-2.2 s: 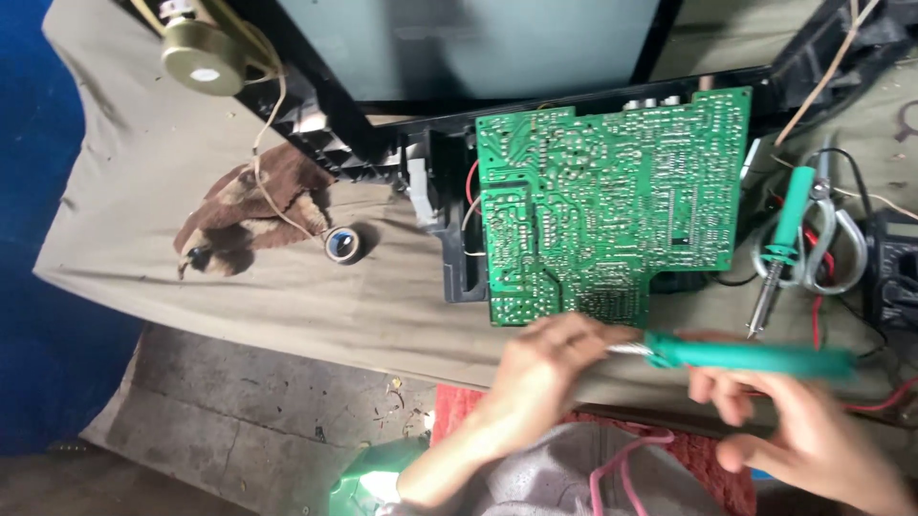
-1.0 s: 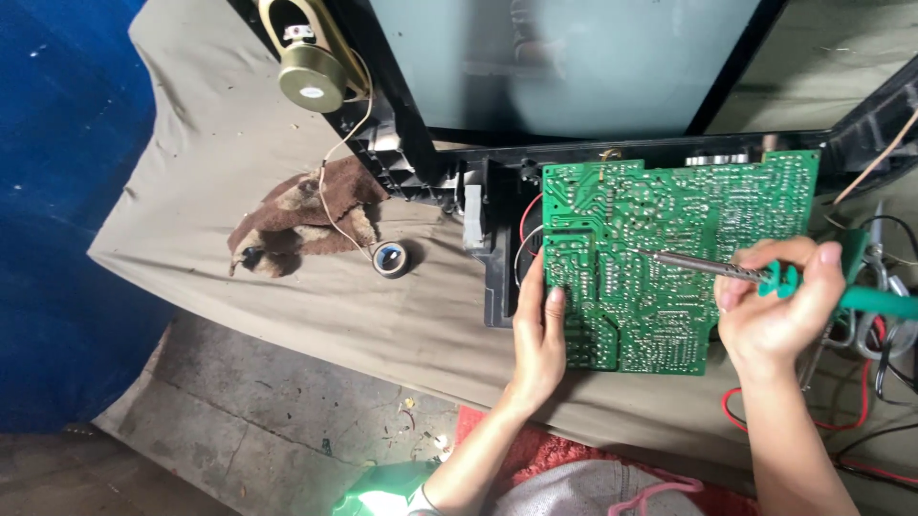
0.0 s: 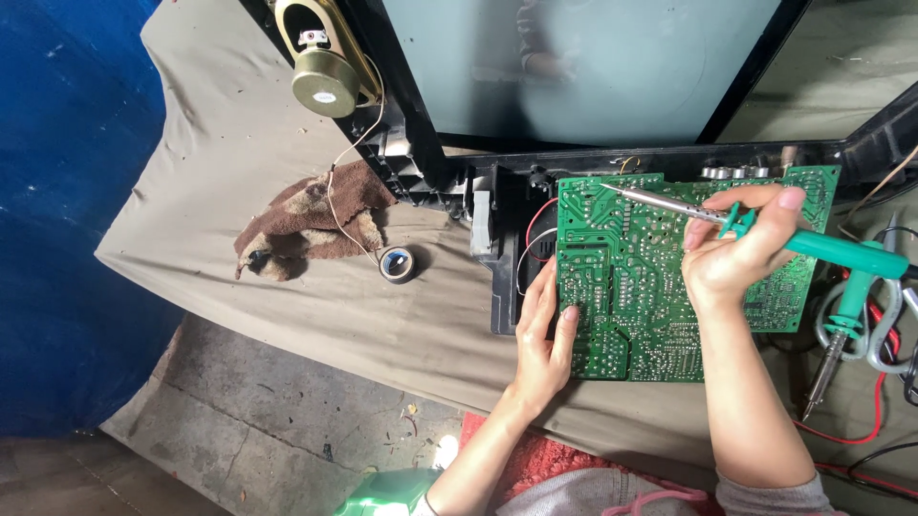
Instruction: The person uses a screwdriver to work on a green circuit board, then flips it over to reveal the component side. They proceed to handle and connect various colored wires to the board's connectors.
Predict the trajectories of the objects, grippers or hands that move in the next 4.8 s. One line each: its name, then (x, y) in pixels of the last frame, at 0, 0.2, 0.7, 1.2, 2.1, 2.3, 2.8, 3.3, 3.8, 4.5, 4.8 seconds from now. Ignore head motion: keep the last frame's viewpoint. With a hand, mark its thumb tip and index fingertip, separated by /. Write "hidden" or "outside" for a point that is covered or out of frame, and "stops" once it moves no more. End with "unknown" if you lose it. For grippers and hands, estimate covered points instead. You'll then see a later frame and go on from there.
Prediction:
green-handled soldering iron: (755, 226) (751, 223) (747, 225) (741, 230) (782, 218) (752, 218) (736, 218) (736, 220) stops
right hand: (791, 197)/(720, 212) (783, 193)/(713, 207) (774, 196)/(698, 206) (761, 193)/(694, 205) (810, 185)/(735, 200) (778, 187)/(713, 207) (759, 188)/(700, 207) (756, 189)/(700, 207) (748, 188)/(694, 208) stops

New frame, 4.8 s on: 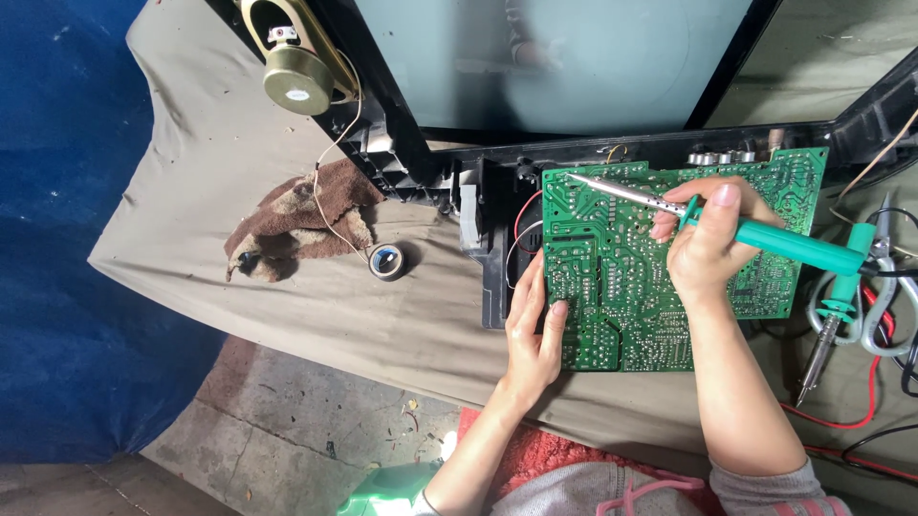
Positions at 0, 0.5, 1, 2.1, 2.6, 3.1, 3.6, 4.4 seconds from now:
green-handled soldering iron: (711, 218) (761, 227) (727, 227) (710, 252) (729, 229) (719, 237) (703, 267) (725, 235)
right hand: (725, 184)/(673, 201) (790, 193)/(713, 215) (746, 191)/(687, 210) (726, 221)/(674, 227) (750, 196)/(691, 216) (736, 204)/(681, 222) (715, 241)/(667, 237) (743, 200)/(685, 220)

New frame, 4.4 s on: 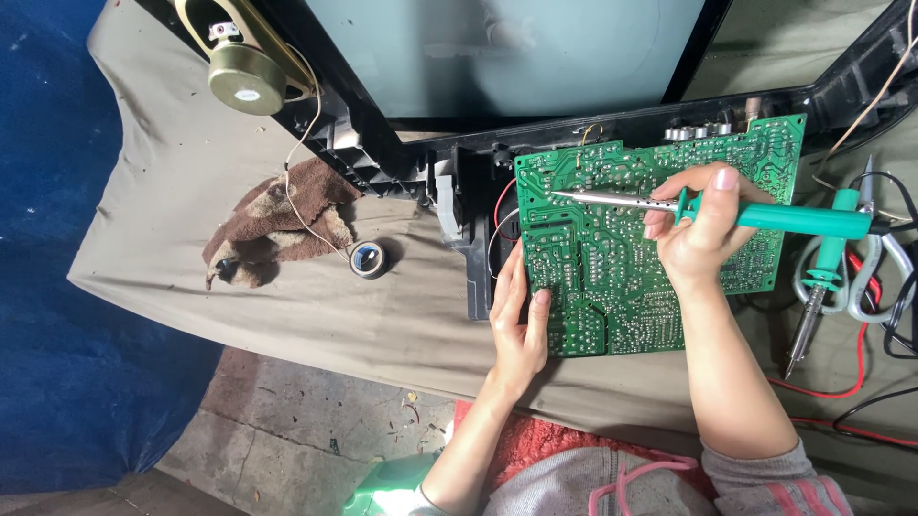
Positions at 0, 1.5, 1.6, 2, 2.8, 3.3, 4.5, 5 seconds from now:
green-handled soldering iron: (706, 209) (714, 211) (712, 211) (705, 216) (695, 242) (714, 218) (708, 239) (725, 224)
right hand: (722, 171)/(665, 196) (736, 173)/(673, 197) (727, 170)/(669, 197) (719, 175)/(661, 201) (706, 208)/(655, 222) (729, 180)/(670, 206) (721, 203)/(666, 221) (744, 185)/(681, 213)

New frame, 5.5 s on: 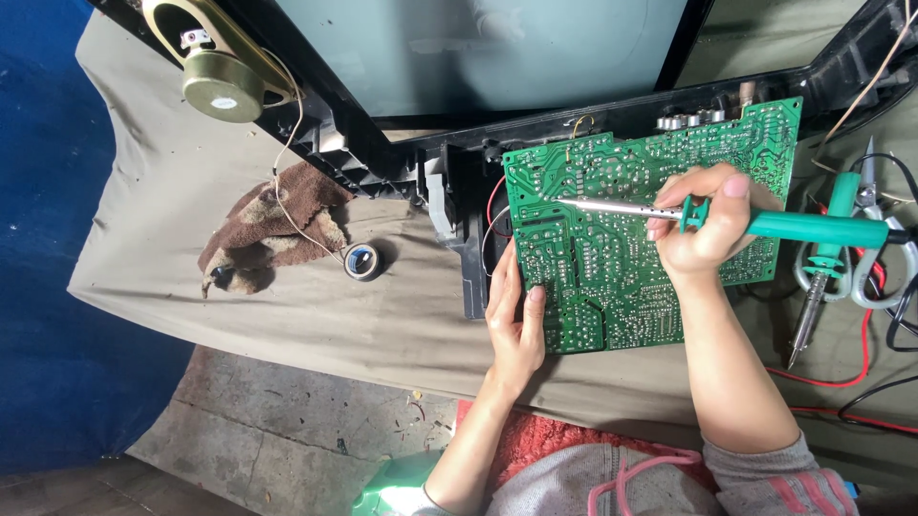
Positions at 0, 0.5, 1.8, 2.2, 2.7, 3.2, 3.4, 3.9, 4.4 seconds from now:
green-handled soldering iron: (713, 218) (707, 232) (723, 220) (710, 243) (729, 221) (727, 212) (725, 214) (708, 232) (694, 253)
right hand: (730, 179)/(670, 204) (723, 199)/(667, 221) (742, 185)/(677, 206) (726, 208)/(669, 228) (749, 192)/(684, 210) (743, 180)/(685, 204) (740, 178)/(682, 203) (722, 202)/(672, 216) (703, 223)/(662, 225)

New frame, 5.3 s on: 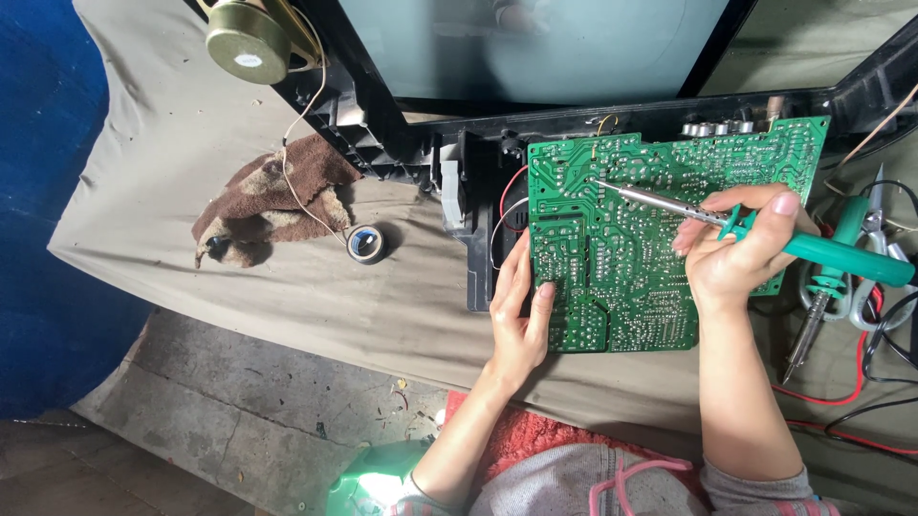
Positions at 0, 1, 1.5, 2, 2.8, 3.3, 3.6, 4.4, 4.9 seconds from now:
green-handled soldering iron: (752, 228) (731, 259) (778, 251) (747, 265) (723, 288) (729, 285) (749, 268) (755, 265) (742, 285)
right hand: (784, 198)/(718, 211) (756, 234)/(699, 230) (823, 227)/(731, 234) (780, 245)/(711, 244) (737, 267)/(682, 256) (750, 260)/(690, 259) (786, 243)/(715, 246) (794, 244)/(720, 245) (774, 268)/(710, 257)

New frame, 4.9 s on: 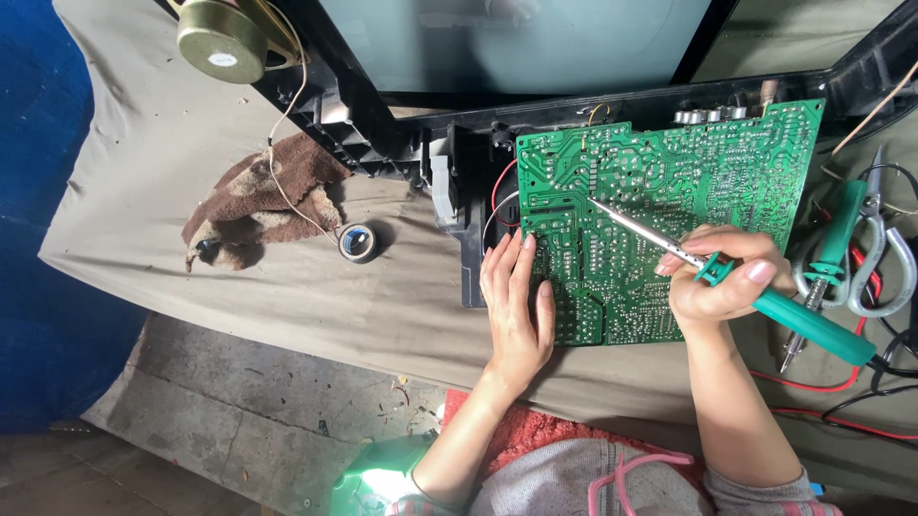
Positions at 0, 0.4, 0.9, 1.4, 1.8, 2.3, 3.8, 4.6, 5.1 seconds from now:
green-handled soldering iron: (729, 277) (750, 263) (755, 253) (746, 262) (730, 278) (742, 270) (730, 285) (744, 260) (737, 268)
right hand: (760, 259)/(697, 249) (789, 244)/(712, 240) (794, 232)/(716, 234) (779, 238)/(710, 240) (752, 253)/(685, 246) (776, 250)/(708, 246) (748, 261)/(680, 252) (770, 229)/(703, 247) (761, 238)/(699, 251)

